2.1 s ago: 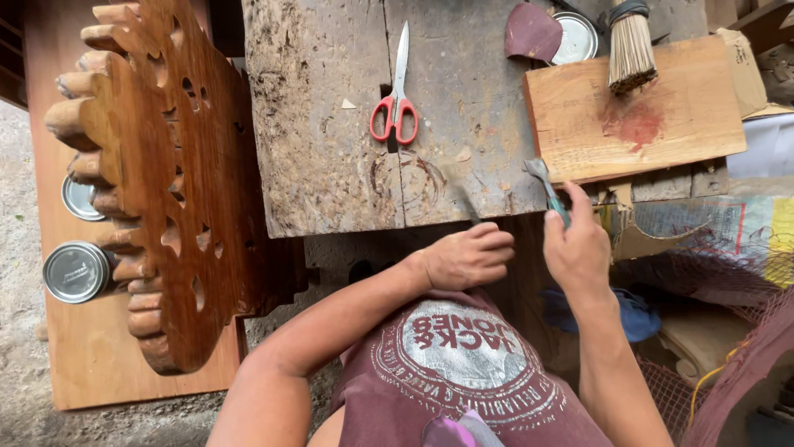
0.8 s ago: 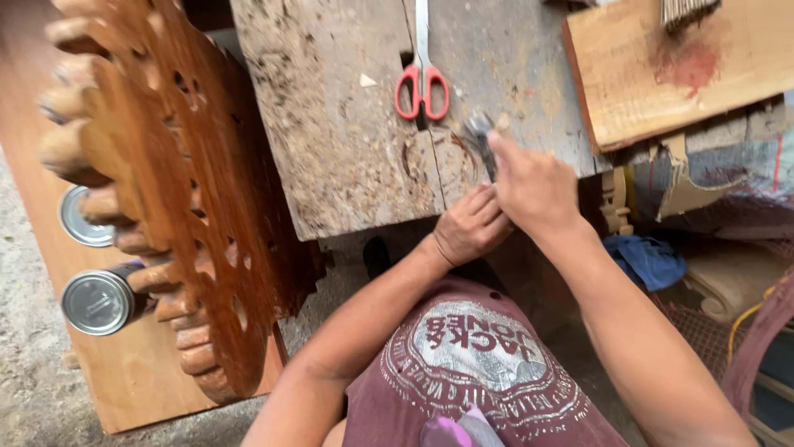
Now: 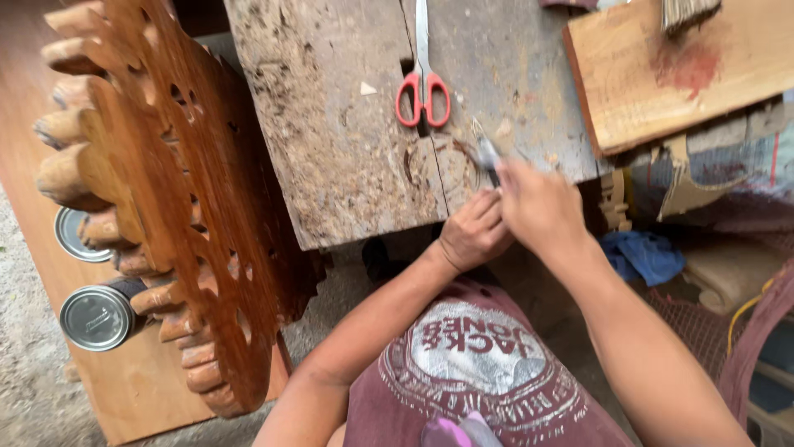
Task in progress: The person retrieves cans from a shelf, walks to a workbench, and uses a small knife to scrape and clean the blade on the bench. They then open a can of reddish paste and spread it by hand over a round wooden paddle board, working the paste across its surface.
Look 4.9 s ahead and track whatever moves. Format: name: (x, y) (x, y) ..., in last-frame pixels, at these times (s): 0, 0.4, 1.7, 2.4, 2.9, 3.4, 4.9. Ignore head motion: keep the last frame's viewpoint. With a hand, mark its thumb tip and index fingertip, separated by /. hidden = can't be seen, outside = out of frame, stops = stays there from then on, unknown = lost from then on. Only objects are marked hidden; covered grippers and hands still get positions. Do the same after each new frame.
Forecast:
teal-handled metal scraper: (494, 159) (480, 140) (493, 158) (499, 170) (484, 133) (511, 170) (495, 153)
left hand: (512, 227)/(514, 211) (513, 227)/(514, 210) (508, 225)/(511, 206) (510, 218)/(512, 201) (510, 222)/(512, 206) (508, 211)/(512, 202) (510, 212)/(514, 200)
right hand: (505, 177)/(502, 168) (499, 172)/(496, 162) (507, 173)/(503, 161) (503, 169)/(501, 159) (503, 154)/(505, 150) (514, 175)/(510, 165) (507, 157)/(503, 146)

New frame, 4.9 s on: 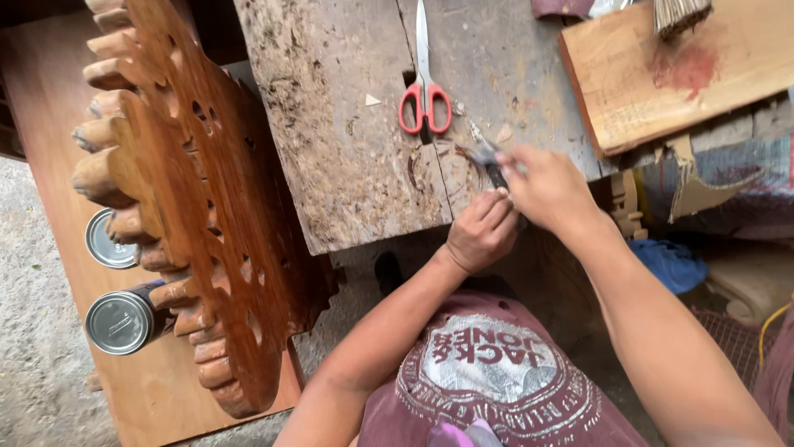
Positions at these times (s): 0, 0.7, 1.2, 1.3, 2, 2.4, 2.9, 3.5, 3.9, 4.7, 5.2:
dark steel knife blade: (493, 170) (497, 176) (506, 185) (500, 177) (506, 186) (499, 182) (502, 182) (501, 176) (501, 188) (503, 194) (500, 188)
teal-handled metal scraper: (494, 160) (528, 179) (516, 176) (502, 146) (520, 176) (505, 156) (506, 184) (496, 189) (503, 184) (509, 184) (498, 155)
left hand: (512, 218)/(516, 206) (512, 235)/(520, 226) (544, 262)/(529, 241) (543, 258)/(522, 241) (523, 244)/(519, 227) (519, 238)/(514, 220) (516, 235)/(518, 219) (518, 242)/(517, 223) (525, 244)/(518, 227) stops
right hand: (506, 163)/(501, 154) (542, 198)/(536, 187) (523, 183)/(520, 175) (517, 169)/(515, 162) (536, 197)/(533, 189) (519, 184)/(517, 179) (512, 183)/(508, 176) (509, 196)/(505, 187) (515, 197)/(511, 188) (518, 188)/(514, 180) (517, 182)/(514, 175)

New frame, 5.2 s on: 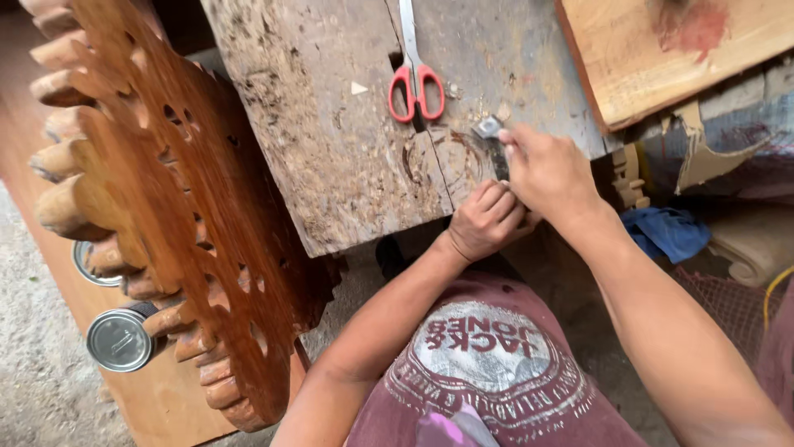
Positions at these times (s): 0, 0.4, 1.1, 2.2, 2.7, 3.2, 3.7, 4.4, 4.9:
dark steel knife blade: (499, 165) (503, 169) (500, 161) (501, 159) (496, 158) (502, 149) (500, 149) (503, 150) (505, 157)
teal-handled metal scraper: (495, 130) (513, 160) (505, 147) (494, 134) (484, 122) (525, 166) (503, 123) (506, 139) (501, 137)
right hand: (517, 158)/(513, 151) (529, 170)/(523, 160) (517, 148)/(508, 139) (510, 144)/(504, 136) (509, 144)/(503, 135) (536, 174)/(527, 158) (519, 148)/(516, 141) (521, 156)/(516, 141) (519, 156)/(508, 143)

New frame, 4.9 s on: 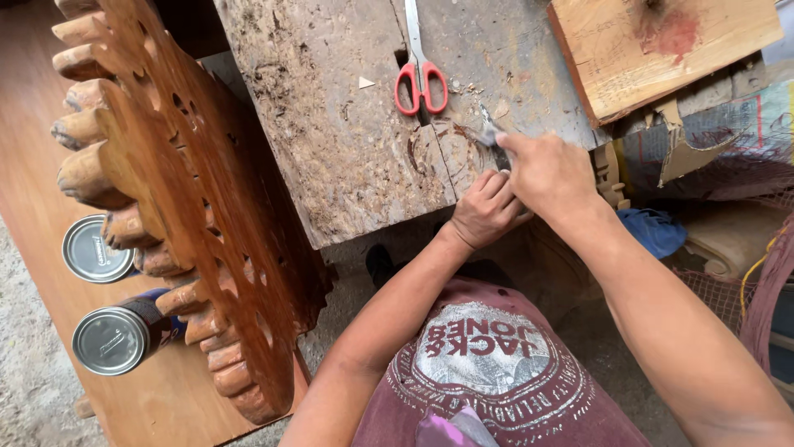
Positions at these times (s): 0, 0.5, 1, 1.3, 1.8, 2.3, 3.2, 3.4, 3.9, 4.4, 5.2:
dark steel knife blade: (499, 154) (488, 144) (499, 150) (496, 145) (497, 143) (497, 141) (509, 150) (511, 148) (751, 22) stops
teal-handled metal scraper: (495, 134) (482, 115) (510, 142) (512, 137) (498, 99) (512, 133) (508, 122) (532, 154) (590, 110) (681, 86) (638, 28)
thin dark metal file: hidden hidden hidden hidden hidden hidden hidden outside outside outside (392, 51)
left hand: (527, 209)/(520, 192) (530, 208)/(524, 190) (526, 211)/(524, 191) (522, 207)/(526, 189) (527, 210)/(522, 190) (523, 209)/(526, 188) (530, 203)/(523, 186) (512, 207)/(509, 188) (516, 96)/(502, 67) outside (397, 72)/(379, 56)
right hand: (513, 152)/(502, 140) (511, 143)/(496, 129) (514, 154)/(516, 144) (513, 151)/(518, 140) (505, 131)/(510, 126) (510, 141)/(517, 134) (525, 149)/(513, 124) (548, 173)/(540, 147) (603, 124)/(602, 106) (686, 97)/(695, 75) (628, 51)/(645, 37)

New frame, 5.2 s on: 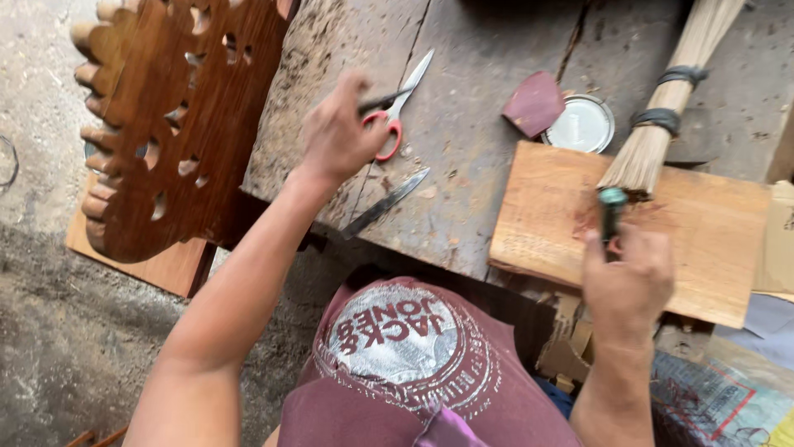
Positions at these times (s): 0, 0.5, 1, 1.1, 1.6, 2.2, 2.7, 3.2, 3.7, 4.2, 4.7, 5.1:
dark steel knife blade: (387, 202) (342, 217) (344, 217) (346, 215) (325, 228) (230, 266) (90, 360) (21, 392) outside outside outside outside
teal-handled metal scraper: (612, 221) (450, 181) (450, 170) (457, 155) (419, 174) (421, 87) (443, 67) (267, 188) (47, 302) (29, 298) (13, 397) outside
red-handled scissors: (395, 109) (395, 109) (395, 109) (395, 109) (395, 109) (395, 109) (432, 115) (239, 242) (32, 336) (28, 310) outside outside
thin dark metal file: (382, 101) (352, 216) (363, 210) (361, 212) (357, 201) (274, 229) (183, 354) (162, 368) outside outside outside outside
left hand: (377, 117)/(367, 97) (365, 227)/(351, 240) (376, 224)/(369, 238) (375, 224)/(368, 239) (375, 218)/(367, 231) (304, 232)/(296, 235) (208, 336)/(201, 327) (182, 360)/(176, 354) (144, 439)/(141, 445) outside outside outside
right hand: (592, 235)/(613, 234) (434, 189)/(438, 173) (436, 167)/(440, 168) (432, 169)/(436, 169) (410, 177)/(418, 173) (403, 92)/(424, 83) (441, 97)/(460, 93) (264, 203)/(270, 197) (49, 324)/(62, 321) (36, 317)/(53, 311) (20, 410)/(36, 394) outside

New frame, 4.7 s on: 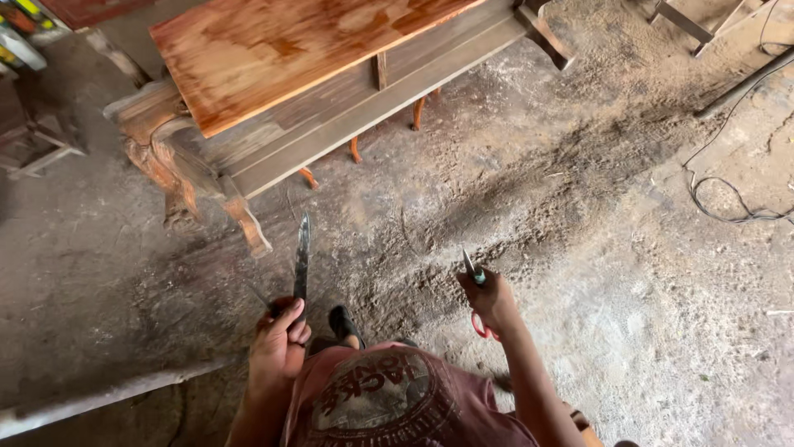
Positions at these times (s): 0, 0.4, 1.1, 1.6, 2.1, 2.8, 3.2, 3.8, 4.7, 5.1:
dark steel knife blade: (301, 261) (218, 210) (12, 169) outside outside outside outside outside outside outside
teal-handled metal scraper: (479, 276) (407, 229) (268, 156) (156, 147) outside outside outside outside outside outside
red-handled scissors: (476, 296) (405, 244) (276, 168) hidden hidden outside outside outside outside outside
thin dark metal file: (263, 302) (193, 253) (8, 214) outside outside outside outside hidden hidden hidden
left hand: (297, 303)/(292, 305) (228, 251)/(221, 256) (46, 195)/(41, 203) outside outside outside outside outside outside outside
right hand: (462, 276)/(467, 287) (401, 235)/(407, 239) (276, 170)/(278, 163) (167, 155)/(168, 145) outside outside outside outside outside outside

